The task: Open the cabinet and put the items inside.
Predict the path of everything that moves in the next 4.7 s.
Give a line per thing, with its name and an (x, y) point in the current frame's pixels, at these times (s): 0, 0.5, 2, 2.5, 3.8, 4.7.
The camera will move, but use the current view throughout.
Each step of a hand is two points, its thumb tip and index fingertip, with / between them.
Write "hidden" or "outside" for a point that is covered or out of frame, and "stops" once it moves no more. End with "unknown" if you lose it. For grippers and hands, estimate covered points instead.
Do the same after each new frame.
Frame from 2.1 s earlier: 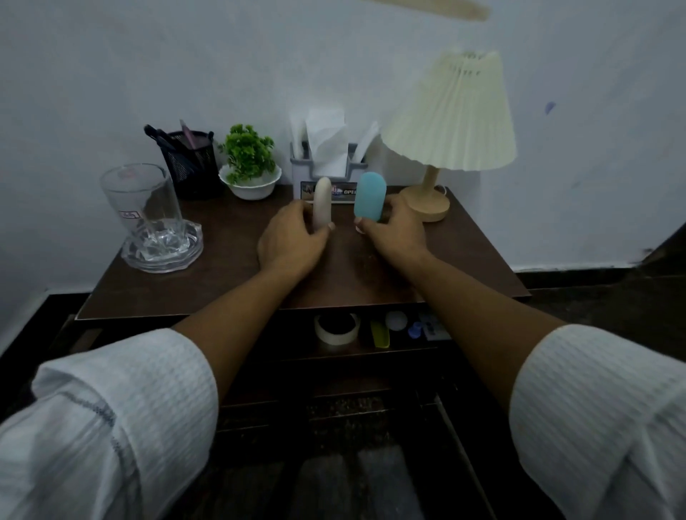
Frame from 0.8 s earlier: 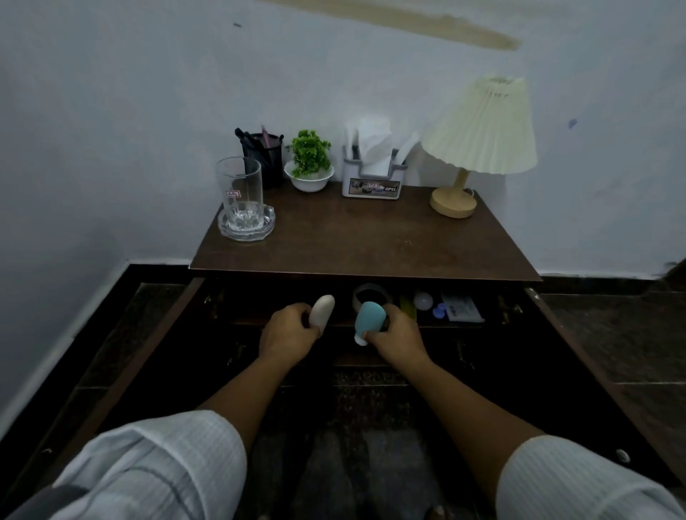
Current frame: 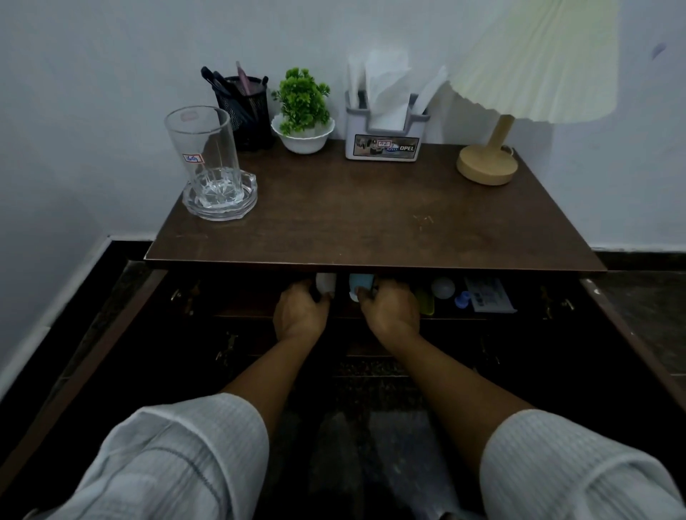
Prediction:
clear drinking glass: (208, 158) (208, 158) (214, 157) (214, 157) (279, 335) (266, 293)
glass coaster: (221, 197) (221, 197) hidden hidden (294, 365) (281, 312)
left hand: (329, 292)/(315, 288) (334, 325)/(318, 305) (231, 167)/(195, 137) (232, 165)/(197, 134) (295, 356)/(269, 314) (282, 306)/(258, 278)
right hand: (356, 288)/(371, 293) (361, 329)/(372, 315) (196, 208)/(243, 176) (201, 206)/(249, 178) (266, 399)/(301, 330) (267, 328)/(294, 293)

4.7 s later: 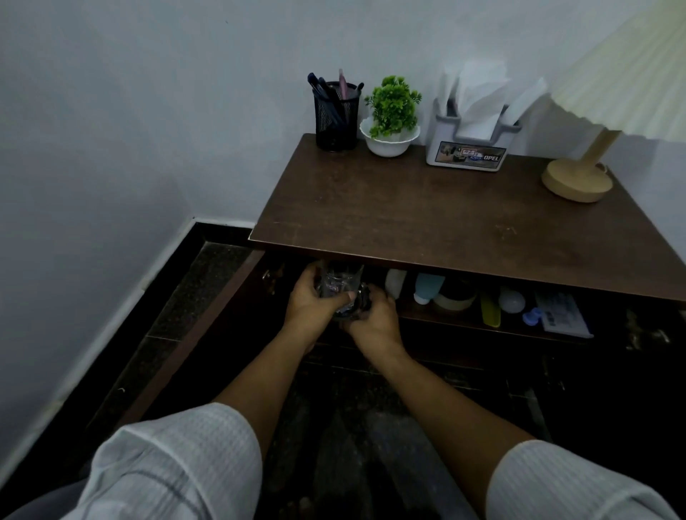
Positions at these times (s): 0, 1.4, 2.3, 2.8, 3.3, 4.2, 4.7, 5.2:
glass coaster: (349, 303) (338, 280) (338, 280) (338, 280) (338, 280) hidden hidden hidden
dark wooden cabinet door: (209, 348) (209, 348) (209, 394) (240, 403) (309, 379) (338, 317) (344, 318) (344, 318)
dark wooden cabinet door: (659, 407) (659, 407) (659, 407) (659, 407) (659, 407) (659, 407) (659, 407) outside
left hand: (355, 297)/(333, 268) (324, 304)/(314, 279) (136, 375)/(157, 374) (179, 426)/(194, 429) (331, 415)/(335, 425) (419, 323)/(423, 294) (523, 344)/(541, 333) outside
right hand: (336, 316)/(362, 287) (347, 313)/(352, 284) (243, 406)/(237, 385) (229, 466)/(220, 472) (373, 411)/(362, 415) (451, 338)/(441, 325) (550, 340)/(535, 331) outside

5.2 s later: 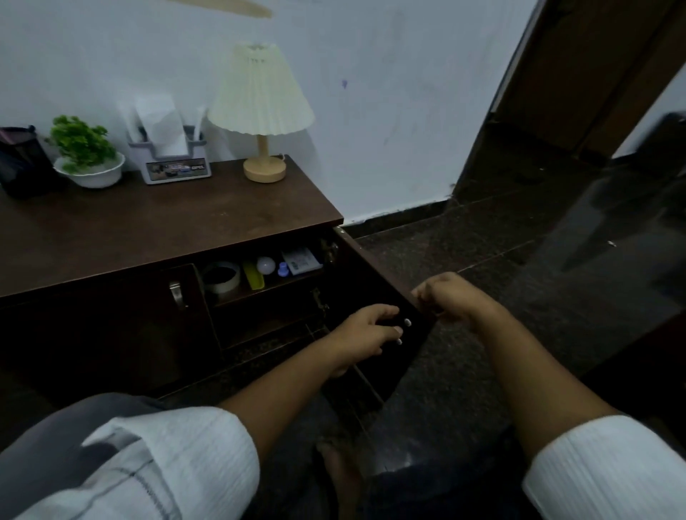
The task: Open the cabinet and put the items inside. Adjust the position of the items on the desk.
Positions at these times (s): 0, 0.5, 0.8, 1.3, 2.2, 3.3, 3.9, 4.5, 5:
dark wooden cabinet door: (375, 306) (368, 316) (325, 322) (290, 299) (272, 284) (234, 275) (234, 275) (234, 275) hidden
left hand: (399, 328)/(398, 307) (380, 343)/(383, 324) (305, 339)/(321, 333) (214, 309)/(223, 295) (189, 264)/(197, 246) (165, 186)/(139, 159) (84, 192)/(47, 170) (75, 190)/(56, 164) (10, 197)/outside
right hand: (431, 299)/(411, 303) (402, 334)/(391, 332) (339, 344)/(336, 343) (247, 310)/(250, 313) (217, 249)/(214, 257) (194, 183)/(206, 163) (114, 203)/(130, 168) (111, 194)/(123, 168) (39, 211)/(42, 170)

